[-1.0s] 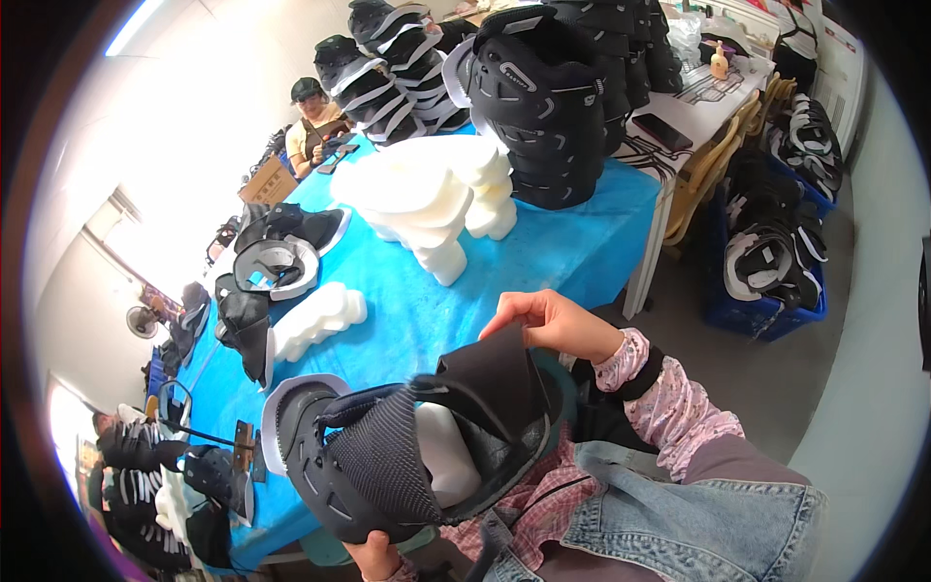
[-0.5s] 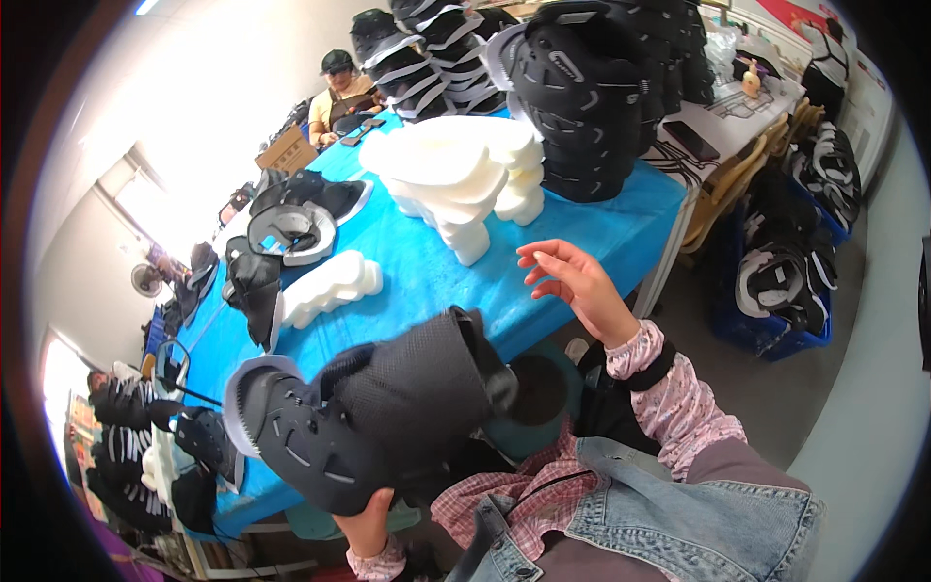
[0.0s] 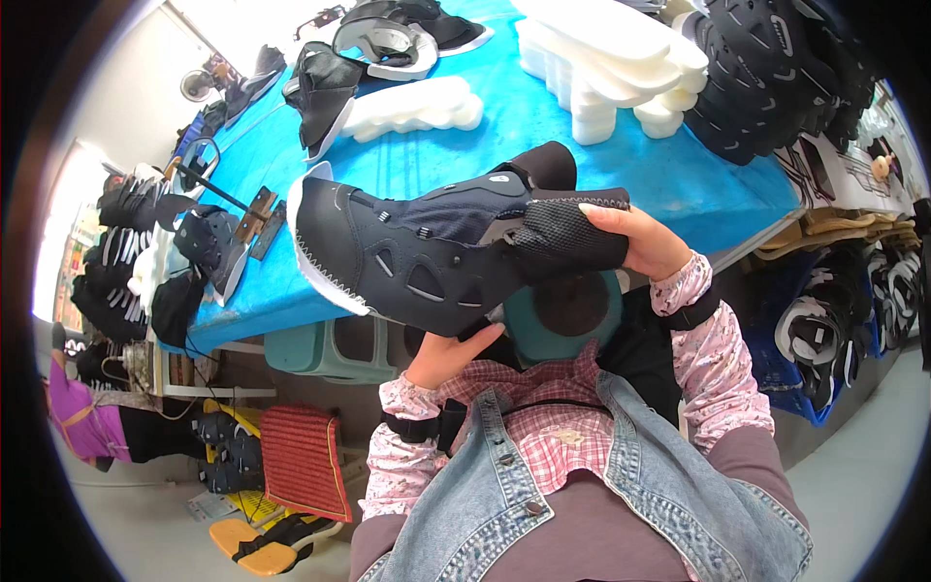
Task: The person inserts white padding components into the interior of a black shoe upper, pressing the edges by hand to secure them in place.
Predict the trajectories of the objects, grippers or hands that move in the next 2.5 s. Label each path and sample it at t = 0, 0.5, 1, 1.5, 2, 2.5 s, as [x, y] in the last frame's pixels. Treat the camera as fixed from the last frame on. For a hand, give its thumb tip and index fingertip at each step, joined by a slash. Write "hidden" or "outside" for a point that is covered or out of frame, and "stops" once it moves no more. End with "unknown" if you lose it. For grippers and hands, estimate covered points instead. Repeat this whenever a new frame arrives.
black shoe upper: [444, 250] [449, 268] [365, 297] [404, 331] [481, 369] [455, 369]
round metal stand with upright peg: [570, 303] [570, 303] [570, 299] [557, 329] hidden hidden
left hand: [496, 331]/[488, 291] [404, 328]/[440, 278] [252, 413]/[289, 331] [270, 403]/[298, 327] [391, 404]/[414, 348] [399, 411]/[419, 350]
right hand: [583, 208]/[550, 202] [567, 210]/[553, 220] [578, 277]/[582, 255] [552, 314]/[562, 303] [614, 285]/[585, 316] [543, 335]/[520, 303]

